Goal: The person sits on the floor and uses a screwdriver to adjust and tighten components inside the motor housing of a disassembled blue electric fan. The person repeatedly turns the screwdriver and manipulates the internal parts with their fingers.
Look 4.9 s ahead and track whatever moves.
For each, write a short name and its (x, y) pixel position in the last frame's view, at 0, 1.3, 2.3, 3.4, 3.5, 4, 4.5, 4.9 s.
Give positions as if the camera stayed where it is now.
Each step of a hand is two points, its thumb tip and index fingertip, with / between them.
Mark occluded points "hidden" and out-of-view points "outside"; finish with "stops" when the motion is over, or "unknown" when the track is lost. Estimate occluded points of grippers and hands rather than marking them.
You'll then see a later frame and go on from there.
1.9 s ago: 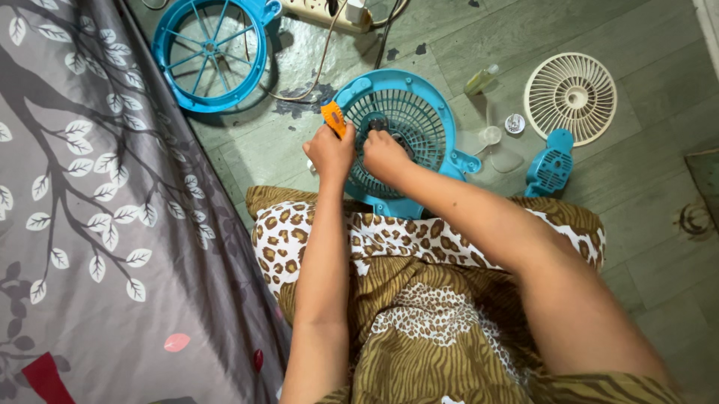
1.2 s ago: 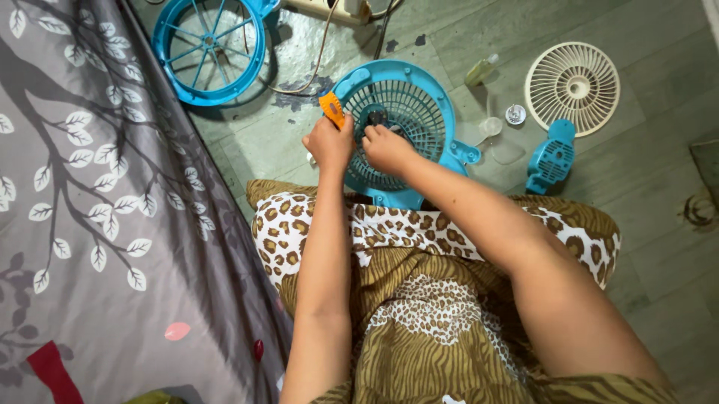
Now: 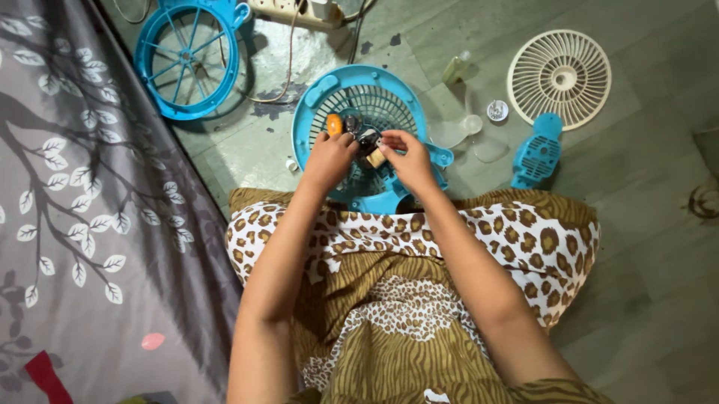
black motor bearing bracket: (366, 138) (353, 141) (354, 143) (354, 147) (354, 147) (354, 147) (354, 147) (366, 155)
left hand: (349, 153)/(351, 152) (353, 156)/(353, 154) (352, 155)/(358, 149) (356, 143)/(346, 147) (354, 140)/(346, 146) (386, 160)/(382, 159) (326, 150)/(315, 133) (343, 164)/(335, 154)
right hand: (382, 148)/(384, 136) (378, 155)/(379, 126) (377, 155)/(381, 125) (379, 157)/(384, 127) (382, 154)/(388, 125) (445, 165)/(449, 164) (427, 128)/(436, 123) (356, 147)/(347, 135)

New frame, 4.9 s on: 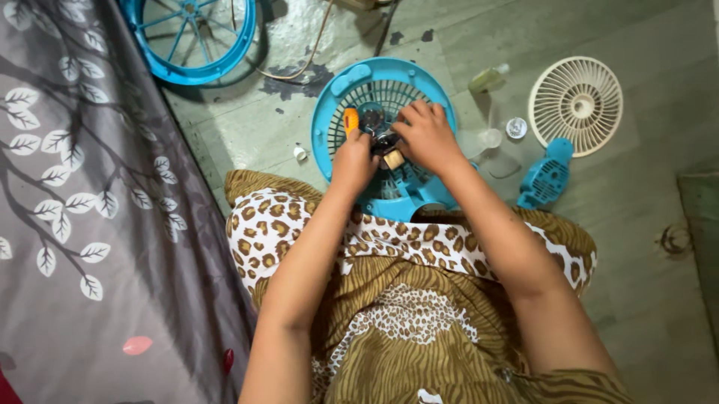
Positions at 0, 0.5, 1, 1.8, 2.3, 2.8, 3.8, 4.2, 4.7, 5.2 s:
left hand: (376, 159)/(369, 145) (376, 157)/(371, 151) (376, 159)/(372, 150) (376, 159)/(372, 150) (375, 157)/(373, 149) (375, 158)/(371, 149) (390, 142)/(383, 128) (393, 146)/(396, 135) (402, 137)/(400, 130) (359, 155)/(360, 137)
right hand: (401, 145)/(395, 131) (397, 151)/(392, 139) (396, 149)/(394, 140) (396, 144)/(396, 141) (396, 144)/(395, 142) (401, 150)/(397, 138) (407, 144)/(396, 118) (404, 135)/(400, 126) (405, 131)/(403, 132) (404, 142)/(393, 127)

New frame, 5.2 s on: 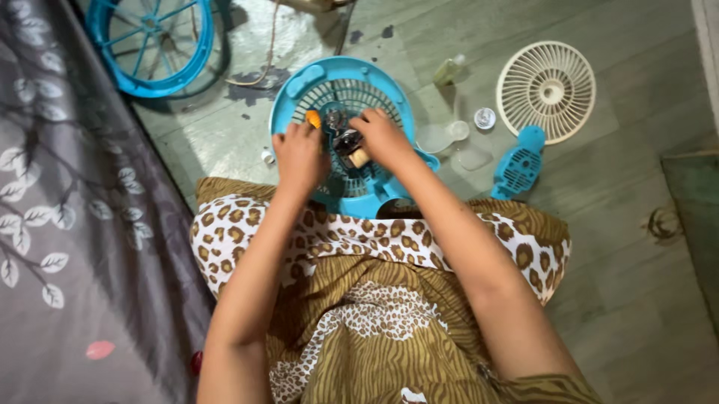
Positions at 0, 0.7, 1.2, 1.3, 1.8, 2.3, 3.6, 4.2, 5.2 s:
left hand: (319, 153)/(318, 136) (334, 148)/(335, 146) (336, 150)/(336, 147) (336, 150)/(336, 148) (340, 154)/(334, 147) (338, 150)/(333, 143) (347, 151)/(340, 135) stops
right hand: (364, 138)/(352, 124) (361, 140)/(354, 135) (360, 139)/(352, 132) (360, 139)/(353, 132) (360, 139)/(355, 133) (361, 141)/(353, 130) (353, 145)/(345, 132) stops

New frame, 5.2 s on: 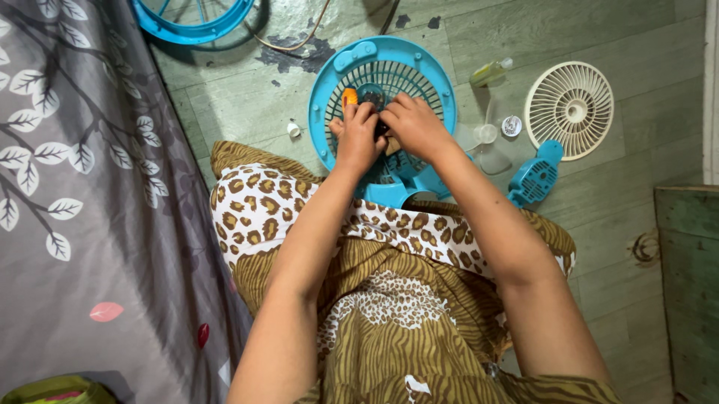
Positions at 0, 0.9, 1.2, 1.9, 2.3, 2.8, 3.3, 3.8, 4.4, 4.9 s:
black motor bearing bracket: (382, 127) (381, 127) (377, 126) (382, 126) (406, 112) (441, 150) (420, 169) (493, 171) (485, 188) (478, 201)
left hand: (382, 140)/(380, 120) (382, 142)/(373, 118) (381, 141)/(372, 108) (382, 145)/(375, 99) (382, 143)/(373, 92) (354, 140)/(347, 124) (394, 169)/(389, 162) (372, 153)/(358, 131) (357, 167)/(365, 140) (368, 179)/(385, 158)
right hand: (388, 134)/(386, 121) (396, 127)/(383, 109) (391, 134)/(385, 119) (395, 134)/(392, 123) (413, 122)/(415, 103) (441, 164)/(450, 146) (424, 184)/(431, 167) (491, 185)/(503, 169) (457, 153)/(465, 138) (399, 147)/(397, 137)

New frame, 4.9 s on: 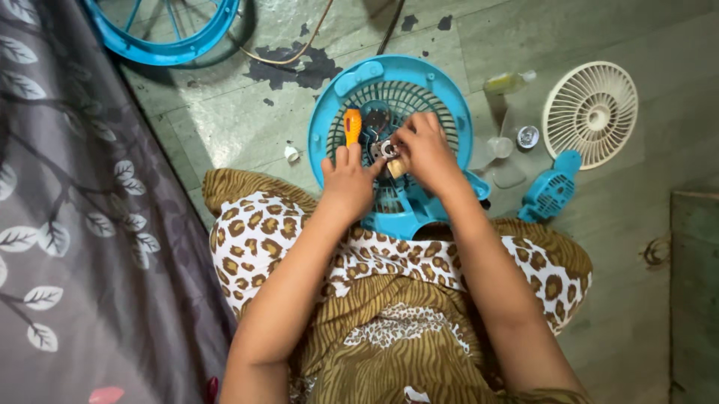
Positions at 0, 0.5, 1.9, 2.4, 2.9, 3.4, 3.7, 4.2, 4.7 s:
left hand: (364, 184)/(383, 159) (364, 182)/(383, 155) (374, 199)/(385, 151) (373, 181)/(382, 139) (363, 137)/(361, 135) (341, 121)/(359, 120) (348, 129)/(351, 120) (363, 164)/(376, 146) (368, 174)/(376, 159)
right hand: (399, 151)/(396, 142) (394, 145)/(394, 137) (413, 155)/(409, 142) (413, 158)/(410, 140) (439, 155)/(439, 153) (421, 176)/(407, 176) (425, 165)/(435, 151) (390, 164)/(389, 149) (391, 163)/(391, 151)

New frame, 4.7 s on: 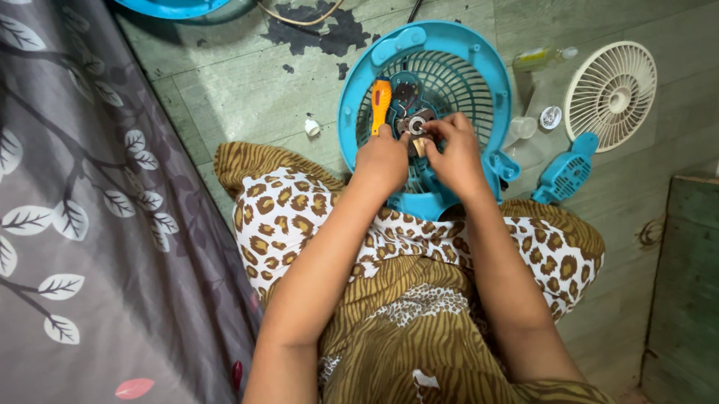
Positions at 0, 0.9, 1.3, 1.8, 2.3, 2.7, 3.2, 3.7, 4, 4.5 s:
orange-handled screwdriver: (381, 109) (381, 109) (381, 109) (372, 108) (368, 97) (497, 141) (465, 149) (459, 155) (469, 158) (470, 158)
left hand: (399, 152)/(406, 136) (396, 158)/(405, 136) (395, 164)/(403, 133) (350, 88)/(338, 61) (344, 86)/(333, 65) (382, 144)/(398, 119) (384, 172)/(399, 131) (386, 174)/(400, 132) (389, 175)/(403, 132) (430, 143)/(423, 134)
right hand: (426, 142)/(427, 129) (425, 142)/(424, 128) (435, 142)/(433, 125) (368, 128)/(387, 89) (368, 114)/(389, 77) (520, 140)/(531, 135) (483, 150)/(496, 145) (478, 155)/(490, 151) (489, 157)/(505, 154) (488, 159)/(508, 156)

